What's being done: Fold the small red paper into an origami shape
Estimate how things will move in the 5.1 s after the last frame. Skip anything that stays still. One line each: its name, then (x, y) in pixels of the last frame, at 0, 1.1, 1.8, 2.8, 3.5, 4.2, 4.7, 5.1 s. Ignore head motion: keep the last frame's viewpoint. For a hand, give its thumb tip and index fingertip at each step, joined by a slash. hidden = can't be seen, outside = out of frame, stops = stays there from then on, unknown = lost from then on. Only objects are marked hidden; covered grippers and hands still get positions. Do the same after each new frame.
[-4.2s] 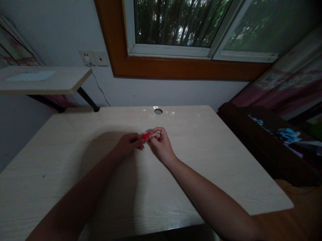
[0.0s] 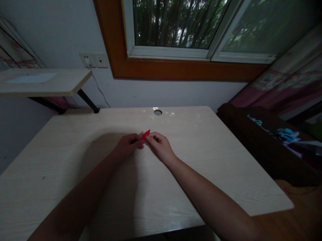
left hand: (145, 141)/(142, 145) (139, 136)/(139, 131) (138, 135)/(138, 134) (142, 140)/(143, 138) stops

